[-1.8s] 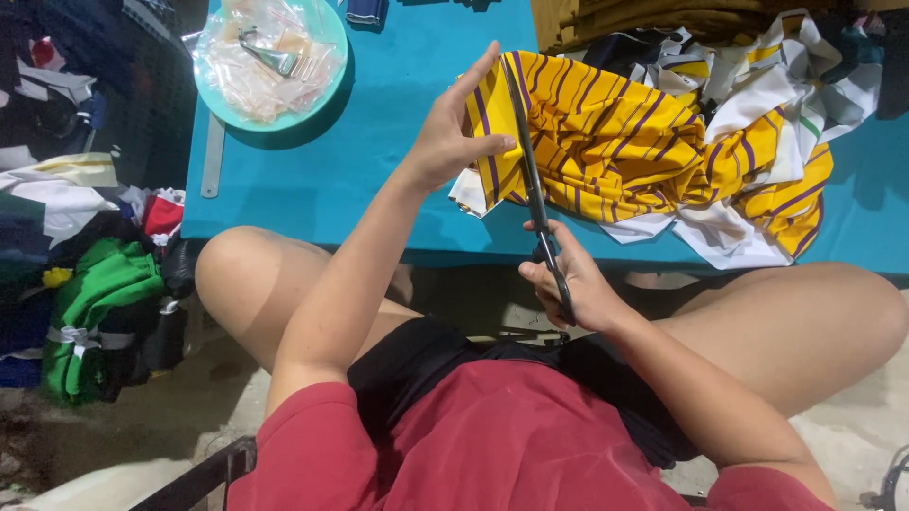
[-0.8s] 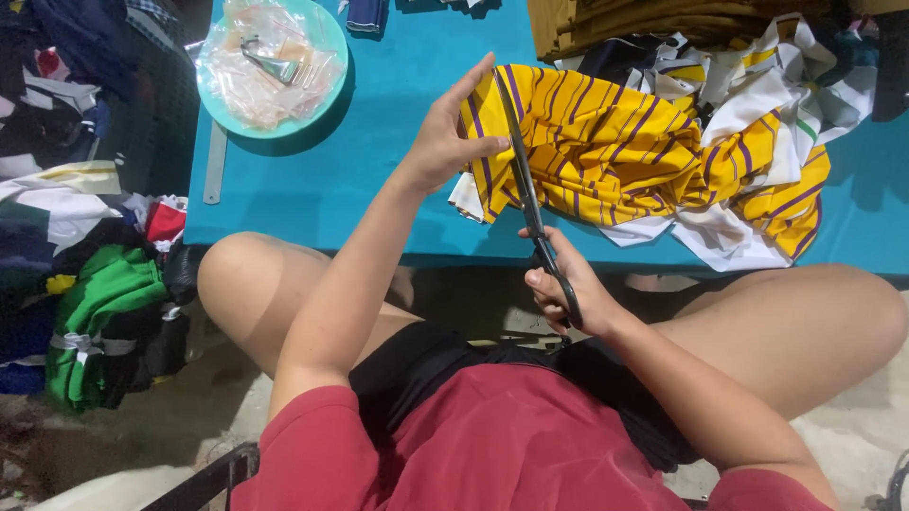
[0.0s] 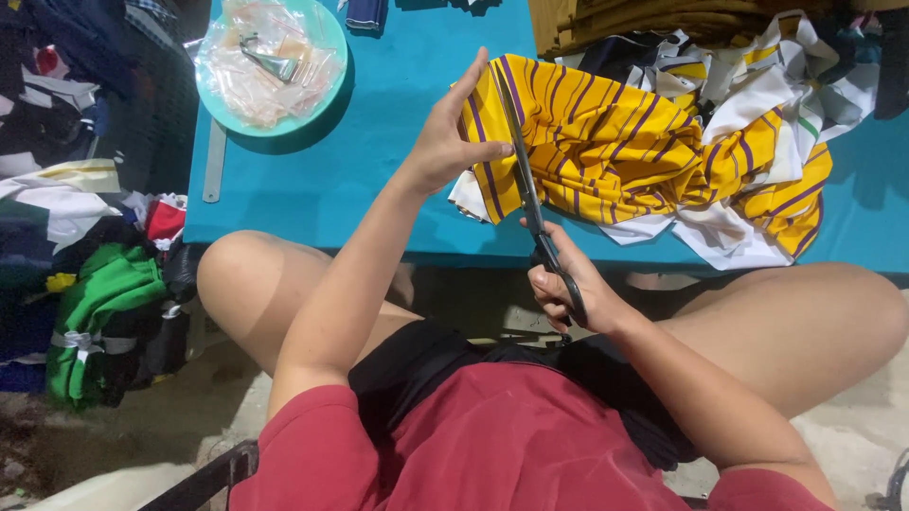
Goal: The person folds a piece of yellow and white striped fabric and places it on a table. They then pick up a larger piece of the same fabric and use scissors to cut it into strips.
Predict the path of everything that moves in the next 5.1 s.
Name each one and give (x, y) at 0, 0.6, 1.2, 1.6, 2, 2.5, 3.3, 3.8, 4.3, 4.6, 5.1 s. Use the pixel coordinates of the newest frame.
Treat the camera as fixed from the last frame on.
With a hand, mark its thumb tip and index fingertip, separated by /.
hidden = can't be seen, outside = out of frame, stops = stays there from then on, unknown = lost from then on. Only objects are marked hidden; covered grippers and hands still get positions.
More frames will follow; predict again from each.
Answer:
left hand: (513, 144)/(487, 54) (515, 145)/(487, 52) (511, 142)/(486, 54) (514, 144)/(488, 52) (515, 145)/(487, 52) (495, 109)/(492, 55) (513, 132)/(495, 57) (519, 142)/(496, 57) stops

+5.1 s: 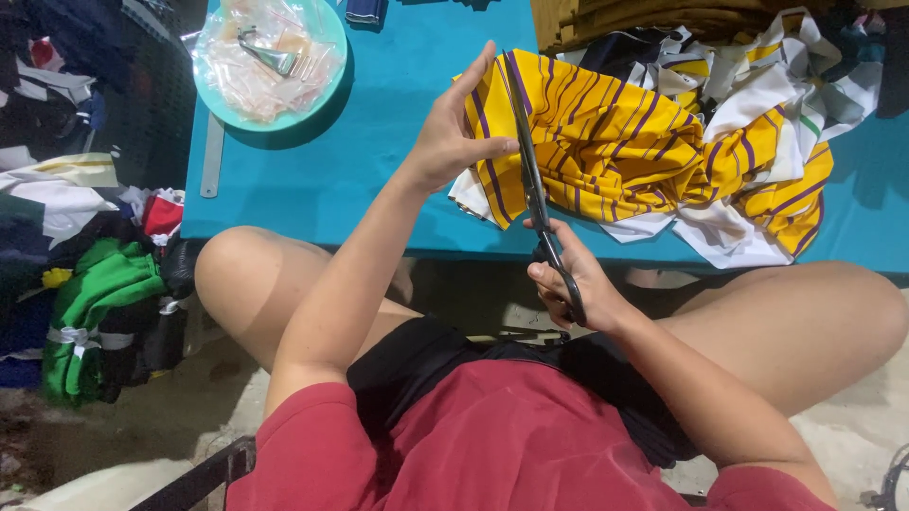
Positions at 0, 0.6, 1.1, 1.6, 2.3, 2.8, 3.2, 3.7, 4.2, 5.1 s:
left hand: (517, 141)/(497, 51) (518, 141)/(496, 51) (490, 100)/(491, 55) (518, 140)/(496, 48) (518, 145)/(498, 51) (516, 147)/(496, 52) (493, 100)/(493, 51) (489, 105)/(489, 50) (511, 133)/(492, 40) (522, 137)/(496, 51)

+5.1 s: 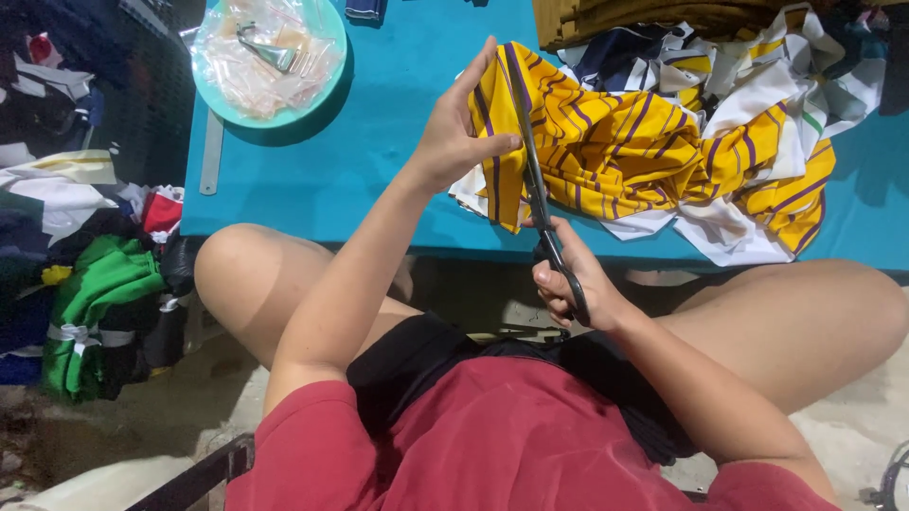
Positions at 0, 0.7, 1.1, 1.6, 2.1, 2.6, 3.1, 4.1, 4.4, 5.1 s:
large black scissors: (538, 196) (538, 195) (537, 195) (527, 200) (535, 194) (533, 196) (528, 202) (537, 191) (539, 194) (568, 206)
yellow striped fabric: (614, 146) (611, 146) (612, 146) (608, 148) (610, 147) (610, 146) (609, 150) (612, 148) (613, 148) (586, 142)
left hand: (523, 135)/(497, 47) (521, 137)/(498, 47) (519, 138)/(497, 45) (492, 101)/(478, 39) (511, 125)/(492, 43) (511, 125)/(492, 43) (495, 102)/(488, 53) (522, 134)/(501, 51) (520, 134)/(499, 49) (389, 75)/(390, 42)
right hand: (536, 275)/(523, 228) (527, 271)/(522, 226) (525, 266)/(521, 227) (524, 270)/(517, 236) (532, 274)/(523, 228) (522, 269)/(520, 231) (520, 270)/(516, 235) (532, 273)/(524, 222) (527, 267)/(523, 224) (590, 272)/(587, 202)

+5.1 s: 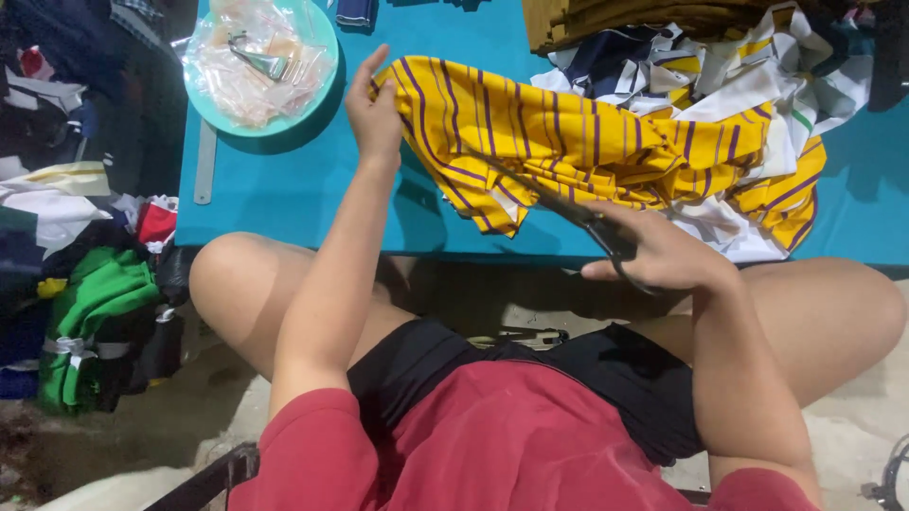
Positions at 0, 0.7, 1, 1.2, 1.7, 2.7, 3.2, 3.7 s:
large black scissors: (565, 209) (586, 107) (614, 98) (677, 101) (595, 148) (523, 210) (514, 214) (494, 213)
yellow striped fabric: (582, 145) (608, 155) (590, 154) (594, 149) (607, 146) (591, 150) stops
left hand: (386, 80)/(386, 48) (446, 115)/(468, 104) (409, 156)/(450, 148) (443, 113)/(468, 105) (427, 102)/(450, 90) (437, 96)/(437, 64) (464, 125)/(460, 75) (466, 149)/(449, 82)
right hand: (588, 274)/(584, 204) (570, 184)/(610, 128) (589, 170)/(632, 114) (617, 145)/(677, 106) (598, 224)/(578, 159) (577, 257)/(520, 220) (556, 277)/(511, 238) (516, 284)/(489, 234)

